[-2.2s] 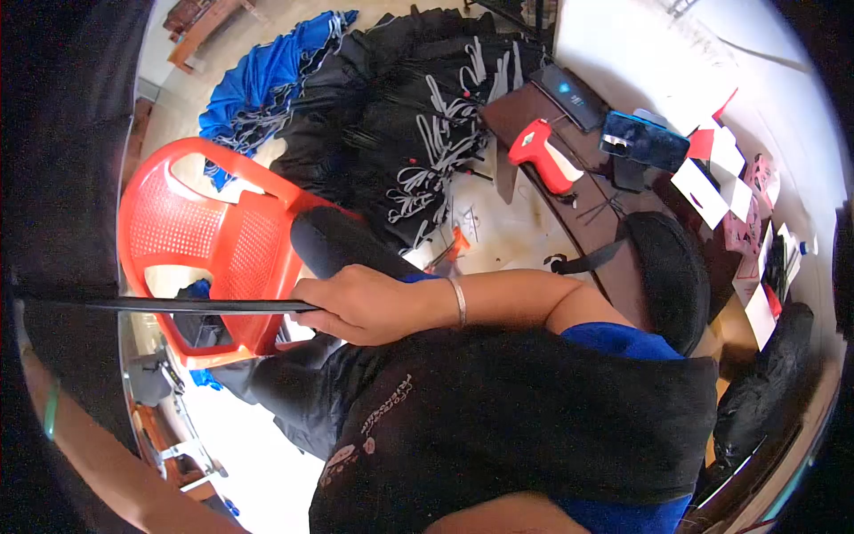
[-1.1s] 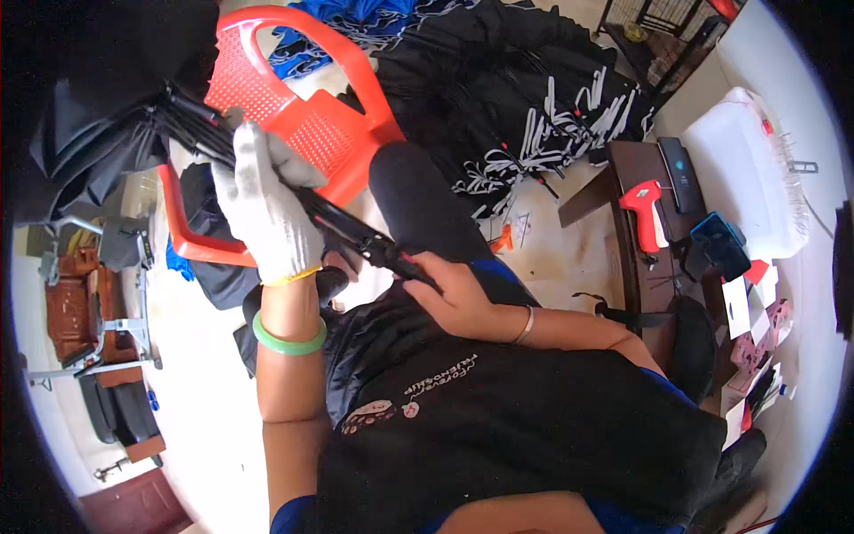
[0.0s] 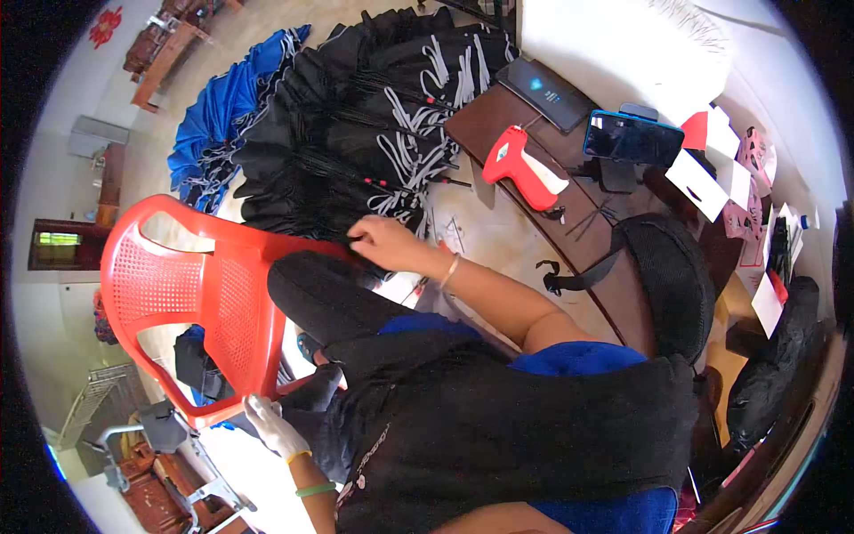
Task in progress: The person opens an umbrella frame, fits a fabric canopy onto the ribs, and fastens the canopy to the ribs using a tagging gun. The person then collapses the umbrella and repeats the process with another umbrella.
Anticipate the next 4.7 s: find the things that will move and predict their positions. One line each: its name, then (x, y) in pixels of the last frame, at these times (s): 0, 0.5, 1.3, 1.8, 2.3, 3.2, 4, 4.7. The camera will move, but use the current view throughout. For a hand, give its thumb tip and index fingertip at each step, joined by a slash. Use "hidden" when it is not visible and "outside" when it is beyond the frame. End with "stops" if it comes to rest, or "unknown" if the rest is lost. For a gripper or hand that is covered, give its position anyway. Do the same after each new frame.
black umbrella: (294, 203) (269, 235) hidden hidden hidden hidden hidden hidden
black umbrella with grey trim: hidden hidden (367, 442) (367, 442) (366, 442) (206, 451) (122, 395) (76, 446)
left hand: (253, 402)/(250, 396) (322, 414)/(289, 402) (432, 500)/(433, 501) (404, 500)/(400, 507) (413, 484)/(411, 483) (296, 513)/(293, 518) (187, 481)/(177, 461) (152, 499)/(148, 469)
right hand: (354, 249)/(354, 239) outside (349, 497)/(347, 499) (359, 499)/(359, 501) (359, 492)/(360, 494) (342, 493)/(340, 494) (200, 465)/(200, 461) (170, 482)/(180, 477)

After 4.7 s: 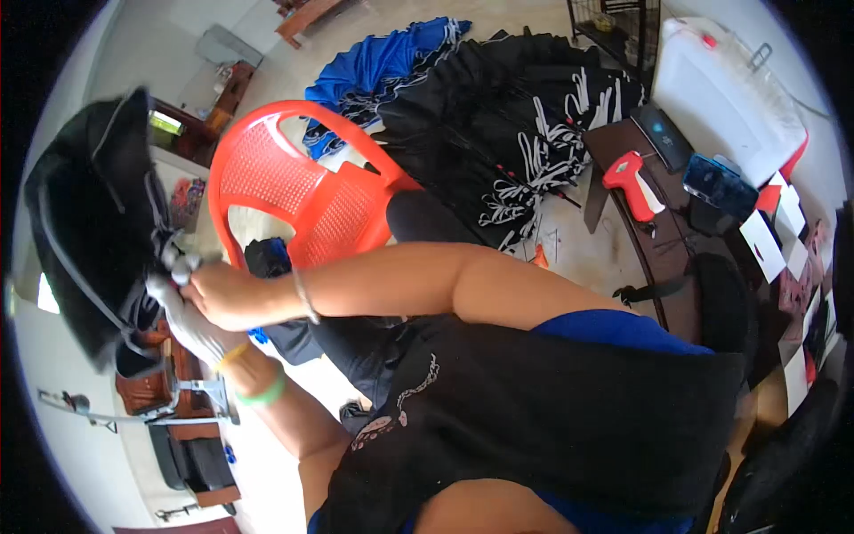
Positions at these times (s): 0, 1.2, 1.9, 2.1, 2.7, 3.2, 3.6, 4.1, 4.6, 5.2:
black umbrella with grey trim: (104, 234) (95, 237) (52, 224) (41, 203) hidden hidden hidden hidden (167, 175) (287, 217)
left hand: (162, 282)/(184, 255) (202, 283)/(225, 269) (99, 264)/(126, 250) (63, 231)/(88, 216) unknown
right hand: (192, 293)/(204, 298) (269, 320)/(279, 328) (276, 311)/(292, 328) (274, 305)/(291, 322) (298, 345)/(323, 361) (93, 173)/(86, 144) (89, 126)/(84, 97) unknown

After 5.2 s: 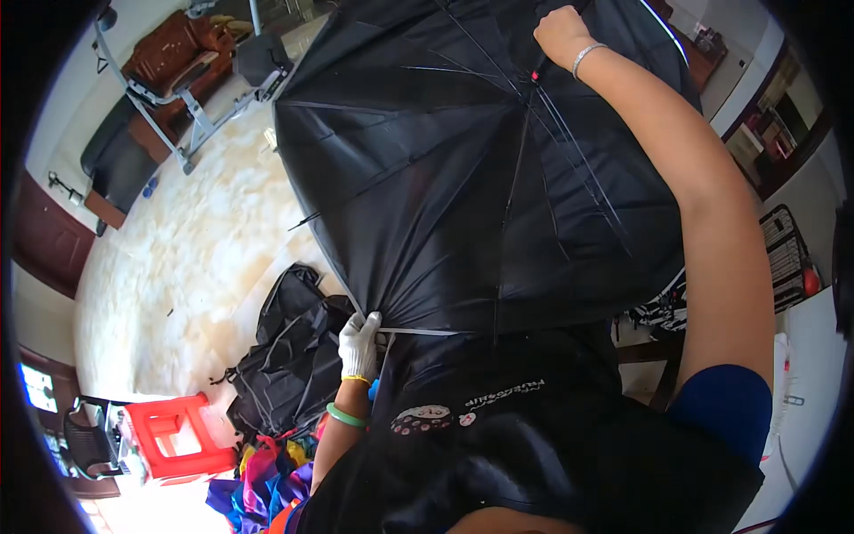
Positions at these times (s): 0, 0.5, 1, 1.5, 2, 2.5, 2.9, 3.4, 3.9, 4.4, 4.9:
black umbrella with grey trim: (500, 140) (492, 145) (500, 135) (510, 134) (519, 147) (531, 141) (497, 169) (484, 197) stops
left hand: (375, 313)/(377, 321) (382, 318)/(383, 324) (385, 313)/(385, 320) (371, 322)/(373, 327) (371, 329)/(373, 323) (358, 312)/(354, 300) stops
right hand: (544, 39)/(544, 37) (499, 247)/(506, 243) (462, 321)/(461, 316) (379, 322)/(383, 312) (373, 320)/(379, 314) (371, 316)/(374, 307) (375, 311)/(375, 310) (372, 306)/(374, 304) stops

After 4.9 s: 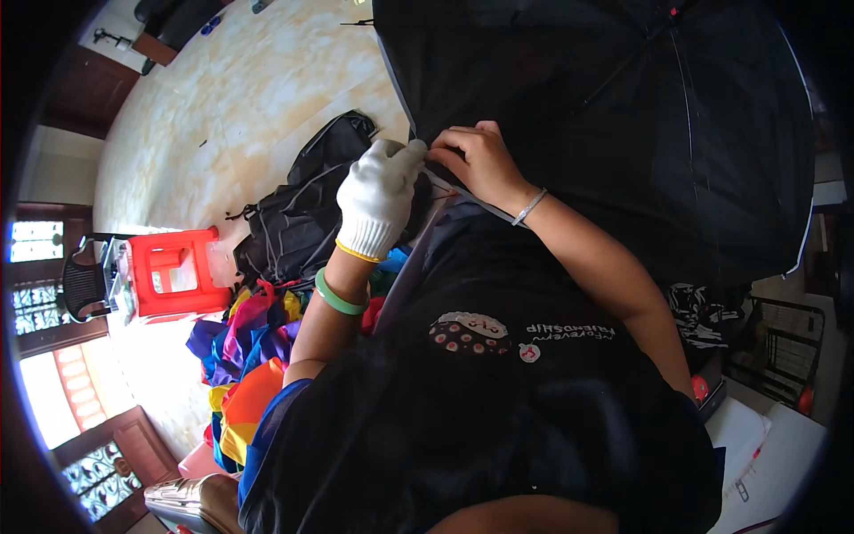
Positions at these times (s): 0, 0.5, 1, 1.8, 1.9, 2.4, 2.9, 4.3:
black umbrella with grey trim: (621, 91) (623, 92) (679, 98) (676, 100) (672, 87) (697, 93) (709, 148) (673, 74)
left hand: (412, 161)/(409, 143) (452, 184)/(440, 186) (525, 242)/(513, 222) (698, 97)/(663, 63) (687, 82)/(659, 53) (634, 7)/outside (669, 72)/(687, 42) (661, 332)/(663, 319)
right hand: (431, 154)/(439, 156) (426, 151)/(434, 154) (697, 427)/(697, 387) (813, 319)/(810, 320) (785, 281)/(782, 289) (720, 290)/(725, 281) (679, 336)/(677, 326) (656, 348)/(657, 341)

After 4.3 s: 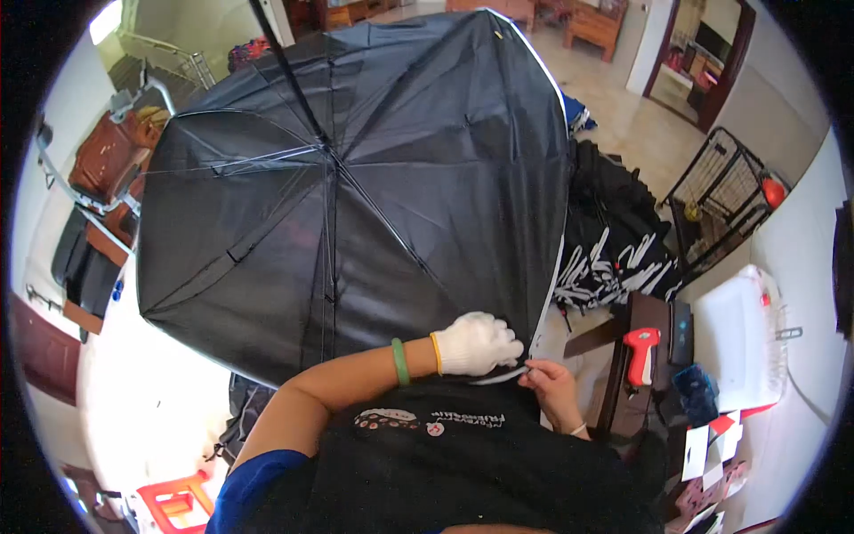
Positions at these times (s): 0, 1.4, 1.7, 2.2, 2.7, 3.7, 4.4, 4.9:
black umbrella with grey trim: (347, 180) (364, 169) (345, 146) (343, 150) (335, 196) (318, 171) (311, 172) (311, 170)
left hand: (509, 362)/(503, 351) (372, 152)/(348, 158) (321, 136)/(306, 119) (270, 126)/(271, 109) (333, 147)/(327, 124) (477, 328)/(462, 315) (499, 308)/(482, 295) (502, 302)/(484, 291)
right hand: (528, 373)/(525, 366) (650, 448)/(636, 412) (689, 332)/(688, 295) (530, 196)/(524, 201) (471, 299)/(477, 310) (501, 333)/(504, 316) (528, 308)/(523, 303) (527, 305)/(526, 300)

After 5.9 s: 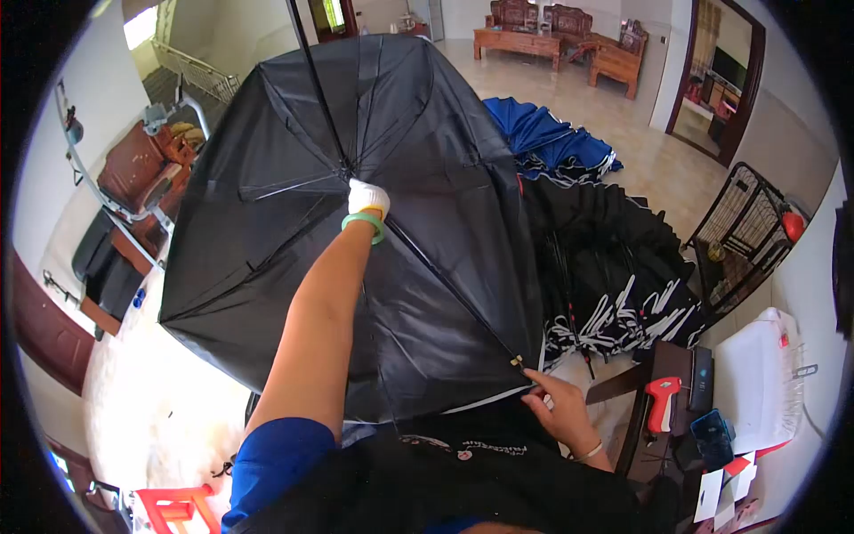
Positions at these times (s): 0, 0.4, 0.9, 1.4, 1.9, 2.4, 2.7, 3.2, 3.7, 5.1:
black umbrella with grey trim: (354, 207) (328, 140) (359, 167) (378, 228) (408, 232) (400, 227) (412, 226) (433, 241) (422, 236) (360, 243)
left hand: (383, 193)/(353, 186) (319, 124)/(306, 100) (311, 141)/(308, 128) (309, 209)/(299, 191) (578, 328)/(580, 318) (579, 347)/(589, 340) (519, 378)/(535, 377) (522, 368)/(532, 369) (517, 369)/(532, 368) (387, 293)/(390, 298)
right hand: (529, 399)/(530, 369) (580, 303)/(570, 295) (503, 258)/(501, 244) (485, 387)/(487, 379) (470, 413)/(472, 378) (484, 399)/(488, 386) (532, 381)/(535, 373) (554, 387)/(556, 386) (547, 387)/(547, 386) (428, 396)/(423, 383)

